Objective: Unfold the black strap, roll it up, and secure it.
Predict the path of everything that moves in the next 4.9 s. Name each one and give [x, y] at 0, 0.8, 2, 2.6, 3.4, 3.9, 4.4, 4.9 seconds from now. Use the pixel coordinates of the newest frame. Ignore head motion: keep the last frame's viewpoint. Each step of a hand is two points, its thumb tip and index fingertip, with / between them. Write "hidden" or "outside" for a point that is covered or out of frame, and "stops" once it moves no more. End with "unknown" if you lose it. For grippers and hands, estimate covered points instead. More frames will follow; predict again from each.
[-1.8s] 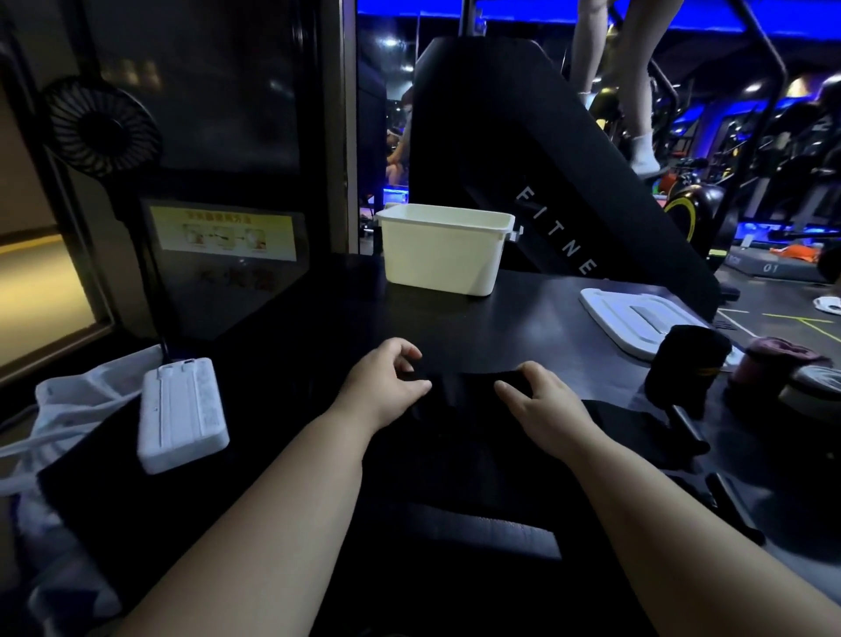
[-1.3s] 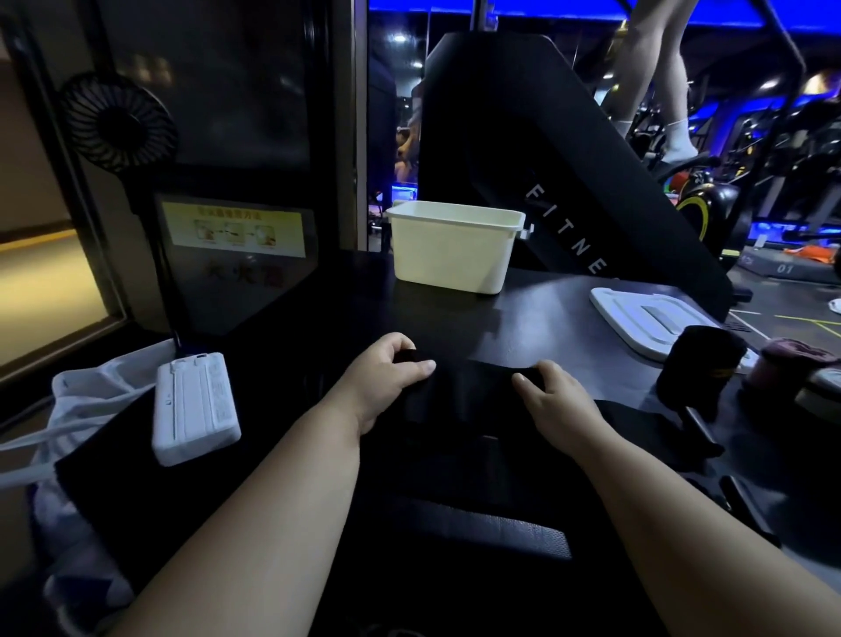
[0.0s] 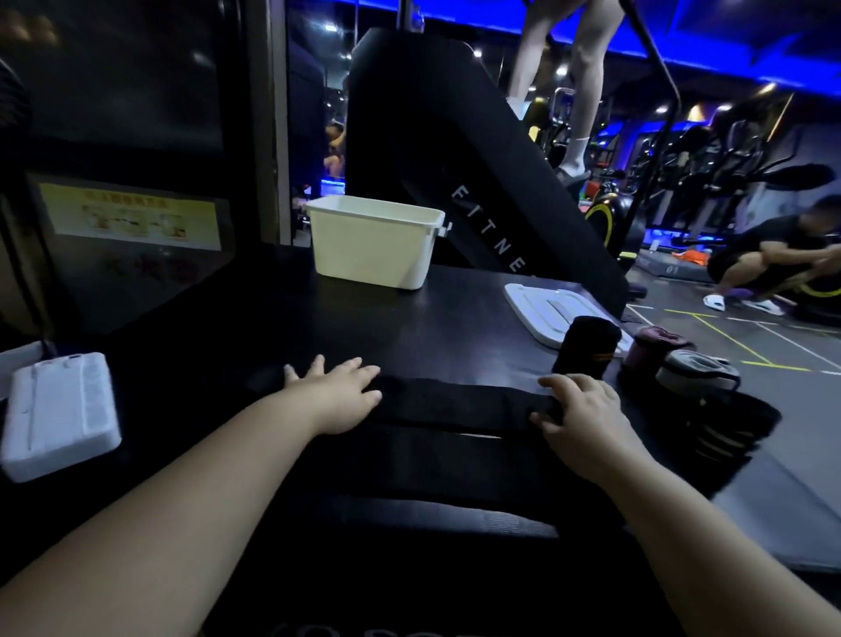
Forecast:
black wrist strap: [440, 406] [468, 398] [457, 452] [460, 461] [475, 467] [538, 445] [549, 450] [540, 447]
left hand: [372, 389]/[375, 364] [433, 370]/[410, 365] [436, 408]/[401, 414] [438, 425]/[405, 424] [534, 420]/[527, 411] [555, 462]/[540, 409] [562, 460]/[562, 422] [566, 471]/[544, 398]
right hand: [531, 411]/[540, 375] [548, 395]/[570, 391] [583, 431]/[578, 409] [596, 460]/[586, 435] [560, 440]/[557, 411] [586, 435]/[570, 411] [590, 444]/[580, 437] [574, 441]/[574, 431]

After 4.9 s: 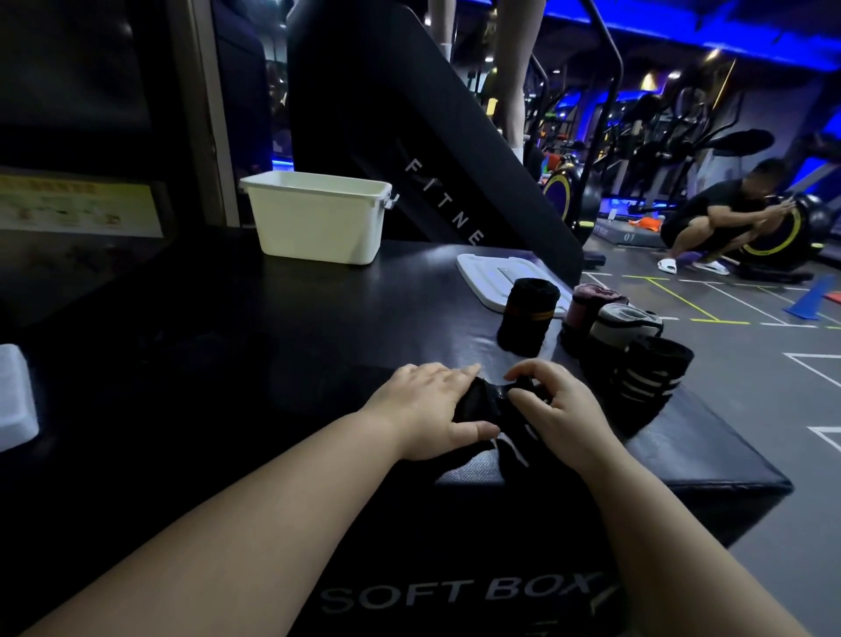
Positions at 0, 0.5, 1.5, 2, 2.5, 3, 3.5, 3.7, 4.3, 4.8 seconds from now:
black wrist strap: [476, 402] [469, 401] [460, 401] [451, 400] [444, 405] [413, 404] [398, 403] [391, 404] [391, 402] [363, 401]
black wrist strap: hidden hidden hidden hidden [447, 429] [433, 423] [417, 426] [407, 426] [409, 423] [372, 424]
left hand: [497, 421]/[480, 356] [498, 427]/[474, 349] [484, 437]/[463, 366] [466, 435]/[443, 365] [444, 430]/[422, 367] [426, 427]/[399, 365] [403, 425]/[376, 364] [386, 424]/[364, 362] [389, 418]/[361, 361] [361, 398]/[354, 357]
right hand: [507, 394]/[504, 384] [479, 385]/[508, 374] [472, 384]/[475, 366] [483, 387]/[490, 372] [508, 386]/[504, 359] [439, 381]/[442, 378] [433, 384]/[445, 379] [435, 381]/[448, 376] [443, 377]/[445, 365] [370, 384]/[387, 374]

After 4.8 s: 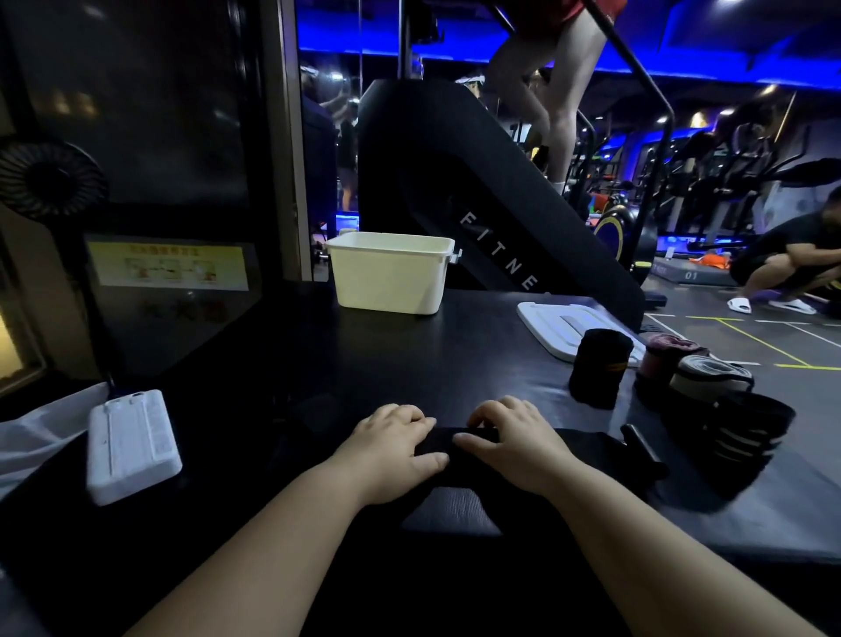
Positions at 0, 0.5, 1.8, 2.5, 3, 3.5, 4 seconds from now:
black wrist strap: [447, 450] [428, 452] [396, 450] [423, 415] [499, 404] [486, 397] [483, 390]
black wrist strap: [455, 473] [428, 470] [399, 463] [424, 423] [500, 409] [487, 401] [483, 395]
left hand: [448, 448]/[436, 407] [404, 433]/[394, 407] [376, 470]/[349, 407] [388, 409]/[391, 386] [481, 381]/[472, 373] [457, 366]/[457, 346] [464, 360]/[455, 342]
right hand: [453, 434]/[467, 424] [443, 437]/[465, 428] [398, 435]/[402, 410] [434, 391]/[452, 401] [504, 355]/[508, 370] [494, 366]/[509, 378] [484, 355]/[494, 354]

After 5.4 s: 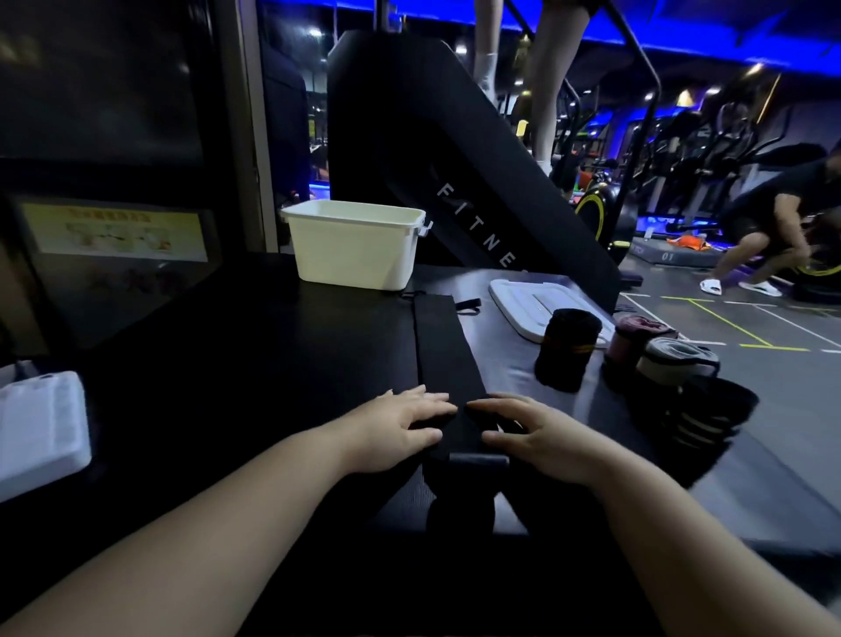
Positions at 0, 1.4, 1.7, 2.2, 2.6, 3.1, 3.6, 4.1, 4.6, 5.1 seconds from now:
black wrist strap: [451, 374] [450, 400] [452, 396] [458, 397] [458, 402] stops
black wrist strap: [451, 380] [450, 406] [452, 402] [458, 403] [458, 407] stops
left hand: [438, 431]/[459, 404] [466, 491]/[470, 469] [462, 486]/[464, 456] [462, 487]/[466, 469] [469, 501]/[471, 480] [470, 492]/[466, 488] [462, 470]/[461, 495] [470, 469]/[455, 470] [467, 473]/[447, 488] [458, 444]/[438, 476]
right hand: [478, 436]/[463, 403] [481, 499]/[475, 479] [481, 503]/[474, 461] [479, 507]/[472, 468] [482, 503]/[483, 481] [473, 504]/[477, 482] [476, 526]/[474, 472] [470, 508]/[482, 486] [477, 476]/[483, 478] [473, 495]/[473, 461]

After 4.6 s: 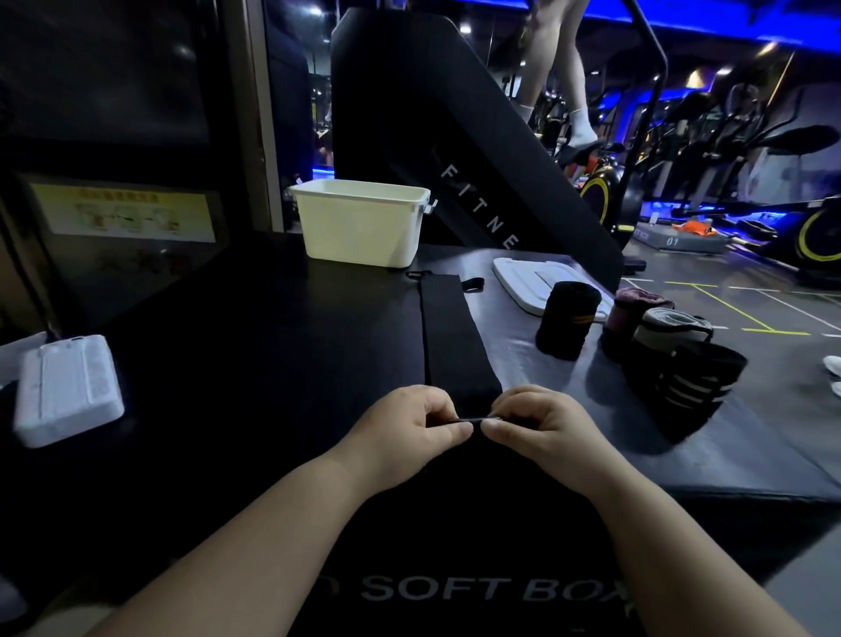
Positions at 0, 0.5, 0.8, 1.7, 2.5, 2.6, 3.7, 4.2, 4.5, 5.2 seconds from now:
black wrist strap: [459, 364] [460, 363] [461, 362] [462, 379] [462, 385] [463, 385] [462, 390] stops
black wrist strap: [459, 369] [460, 368] [461, 367] [462, 385] [462, 390] [463, 390] [462, 395] stops
left hand: [470, 422]/[452, 436] [462, 397]/[443, 426] [466, 394]/[454, 406] [458, 414]/[463, 384] [459, 400]/[451, 389] [457, 395]/[448, 391] [465, 416]/[465, 388] [457, 422]/[459, 377] [459, 410]/[456, 377] [457, 378]/[420, 414]
right hand: [480, 425]/[485, 427] [476, 442]/[476, 411] [476, 433]/[480, 413] [481, 432]/[476, 403] [480, 418]/[476, 394] [481, 412]/[477, 393] [482, 393]/[488, 401] [490, 400]/[484, 392] [483, 427]/[479, 384] [484, 400]/[487, 388]

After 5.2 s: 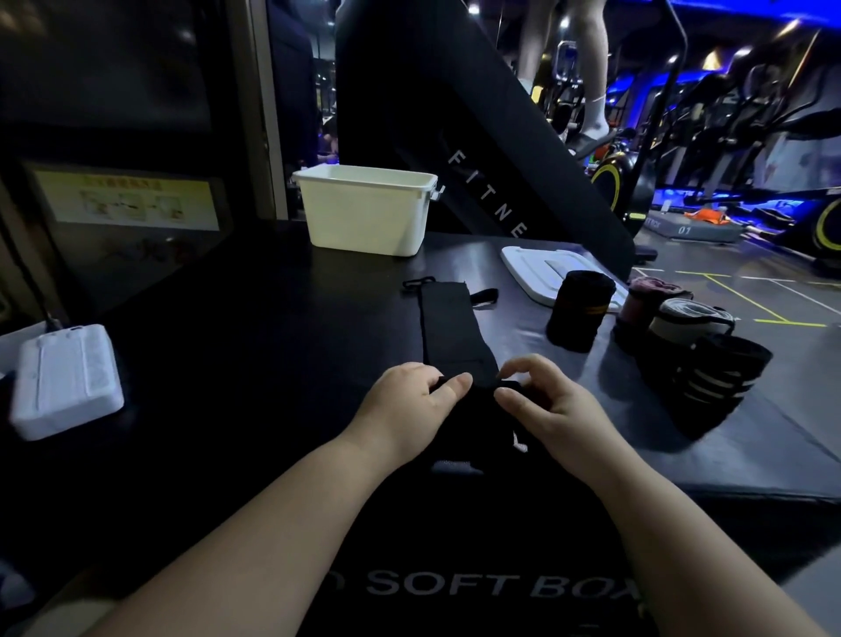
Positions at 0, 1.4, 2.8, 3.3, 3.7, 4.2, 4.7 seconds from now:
left hand: [466, 371]/[427, 407] [477, 403]/[470, 368] [479, 409]/[462, 364] [475, 380]/[461, 361] [465, 388]/[453, 346] [458, 372]/[451, 355] [460, 363]/[450, 370]
right hand: [494, 394]/[497, 381] [471, 362]/[477, 352] [499, 369]/[487, 364] [484, 397]/[486, 367] [483, 367]/[476, 362] [488, 377]/[477, 361] [489, 368]/[484, 368]

